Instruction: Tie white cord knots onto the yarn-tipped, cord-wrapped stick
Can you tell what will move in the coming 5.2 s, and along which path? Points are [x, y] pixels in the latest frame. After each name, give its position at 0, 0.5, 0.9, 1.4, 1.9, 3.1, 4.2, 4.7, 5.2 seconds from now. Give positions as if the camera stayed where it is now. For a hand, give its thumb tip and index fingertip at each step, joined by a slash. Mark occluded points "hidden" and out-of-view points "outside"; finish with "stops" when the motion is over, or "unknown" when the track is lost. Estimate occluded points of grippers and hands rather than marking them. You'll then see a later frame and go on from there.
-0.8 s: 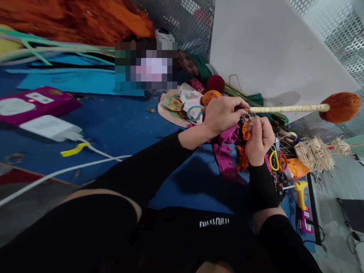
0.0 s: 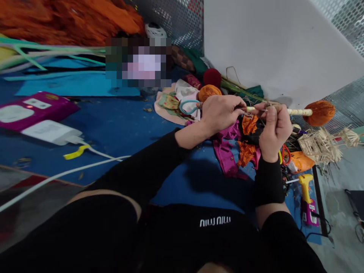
cord-wrapped stick with orange yarn tip: [263, 110] [283, 123] [265, 117] [247, 106] [274, 109] [282, 100] [297, 110] [311, 114] [314, 115]
white cord: [259, 113] [258, 103] [270, 107] [279, 111] [254, 125] [254, 111] [261, 133] [269, 133] [268, 133]
left hand: [241, 110]/[245, 109] [244, 114]/[250, 109] [244, 112]/[248, 111] [219, 96]/[227, 94] [233, 103]/[239, 101] [245, 106]/[250, 103] [228, 68]/[228, 88] [236, 93]/[235, 96] unknown
right hand: [273, 109]/[259, 112] [266, 103]/[254, 100] unknown

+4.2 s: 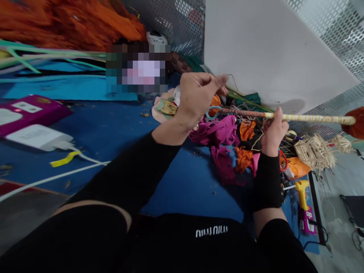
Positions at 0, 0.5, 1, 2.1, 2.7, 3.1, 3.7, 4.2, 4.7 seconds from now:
cord-wrapped stick with orange yarn tip: [293, 118] [306, 122] [309, 122] [307, 119] [287, 114] [280, 100] [276, 101] [288, 119] [267, 129]
white cord: [259, 140] [267, 139] [265, 139] [262, 141] [254, 138] [256, 119] [251, 117] [255, 117] [248, 116]
left hand: [227, 77]/[227, 96] [235, 101]/[234, 103] unknown
right hand: [281, 105]/[275, 123] [299, 109]/[290, 125] [299, 111]/[291, 124] [298, 110]/[286, 122] [268, 106]/[265, 122] [271, 106]/[263, 124] [263, 111]/[258, 129] [268, 105]/[265, 122] [259, 105]/[254, 116]

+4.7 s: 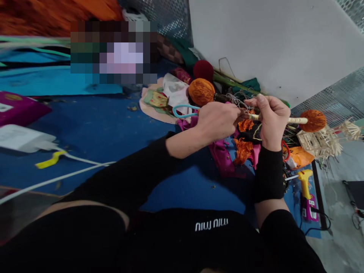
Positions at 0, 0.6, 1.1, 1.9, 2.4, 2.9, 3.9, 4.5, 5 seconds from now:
cord-wrapped stick with orange yarn tip: [267, 118] [285, 129] [258, 101] [266, 96] [287, 73] [282, 86] [275, 95] [285, 115] [261, 108]
white cord: [245, 104] [250, 107] [273, 109] [268, 110] [242, 98] [248, 104] [255, 104] [252, 95] [261, 99]
left hand: [238, 116]/[237, 116] [243, 118]/[246, 118] [227, 95]/[234, 94] [223, 87]/[225, 87] [233, 94]/[244, 86] [238, 100]/[245, 97] [236, 101]/[243, 98] [238, 108]/[246, 102] [236, 104]/[243, 103]
right hand: [257, 90]/[251, 103] [256, 90]/[249, 101] [294, 114]/[295, 118] [303, 105]/[302, 117] [236, 100]/[238, 112] [259, 101]/[250, 121] [268, 97]/[255, 111] [261, 94]/[253, 108] [276, 93]/[268, 107]

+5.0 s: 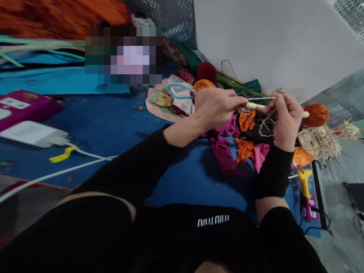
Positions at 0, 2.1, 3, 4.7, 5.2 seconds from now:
cord-wrapped stick with orange yarn tip: [262, 108] hidden [260, 107] [265, 95] [278, 75]
white cord: [262, 99] [250, 104] [254, 101] [268, 115] [243, 94]
right hand: [276, 93]/[269, 107] [262, 100]/[244, 106] [268, 94]/[254, 97] [309, 113]/[316, 109] [238, 98]/[240, 108]

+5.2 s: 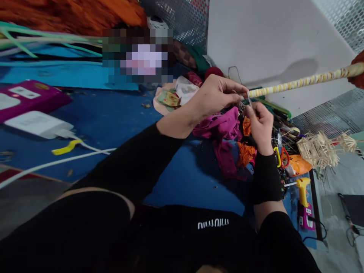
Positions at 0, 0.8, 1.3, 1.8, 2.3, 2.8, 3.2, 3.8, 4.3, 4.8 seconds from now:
cord-wrapped stick with orange yarn tip: [284, 86] [278, 98] [268, 108] [276, 96] [263, 115] [279, 123] [263, 103] [249, 108] [283, 97] [287, 82]
white cord: [250, 102] [254, 109] [265, 105] [259, 109] [260, 105] [255, 105] [269, 107] [270, 109] [251, 122] [257, 105]
left hand: [242, 99]/[249, 94] [243, 103]/[247, 102] [242, 108]/[250, 106] [242, 105]/[247, 103] [242, 111]/[248, 110] [240, 114]/[247, 114] [237, 99]/[244, 98] [218, 96]/[226, 95] [237, 101]/[244, 97] [244, 100]/[251, 96]
right hand: [245, 105]/[245, 114] [266, 109]/[253, 121] [277, 104]/[261, 106] [283, 105]/[269, 118] [271, 102]/[260, 110] [263, 101]/[255, 110] [284, 111]/[280, 116] [324, 120]/[318, 127] [292, 113]/[292, 110] [264, 110]/[254, 119]

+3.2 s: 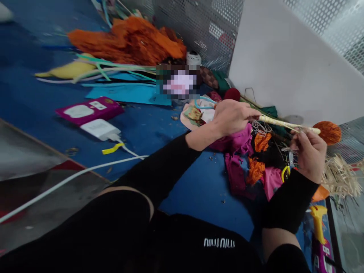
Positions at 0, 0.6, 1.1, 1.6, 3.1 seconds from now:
cord-wrapped stick with orange yarn tip: [276, 122] [262, 126] [296, 119] [301, 106] [298, 139]
white cord: [282, 126] [282, 127] [264, 139] [271, 126] [269, 125]
left hand: [252, 117]/[258, 116] [236, 115]/[242, 114] [253, 120]/[258, 117] [259, 119]/[266, 116] [256, 130]/[259, 129]
right hand: [297, 131]/[293, 136] [340, 142]/[334, 149] [305, 132]/[305, 129] [278, 130]/[267, 137] [281, 125]/[270, 130]

